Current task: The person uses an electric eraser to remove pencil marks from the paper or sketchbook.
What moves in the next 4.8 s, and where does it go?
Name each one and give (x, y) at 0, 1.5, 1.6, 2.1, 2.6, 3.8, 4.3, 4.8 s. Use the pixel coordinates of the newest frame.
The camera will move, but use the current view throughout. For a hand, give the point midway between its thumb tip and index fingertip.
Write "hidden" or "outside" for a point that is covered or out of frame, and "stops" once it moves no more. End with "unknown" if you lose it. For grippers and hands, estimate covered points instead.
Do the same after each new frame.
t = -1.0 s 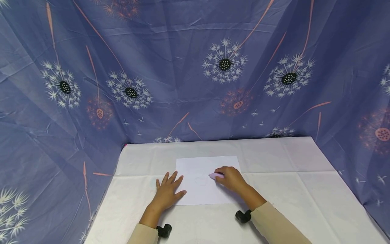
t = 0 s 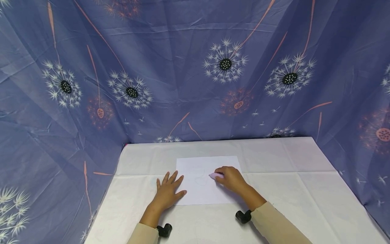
right hand: (219, 177) (218, 179) (218, 179) (218, 179) (217, 182) stops

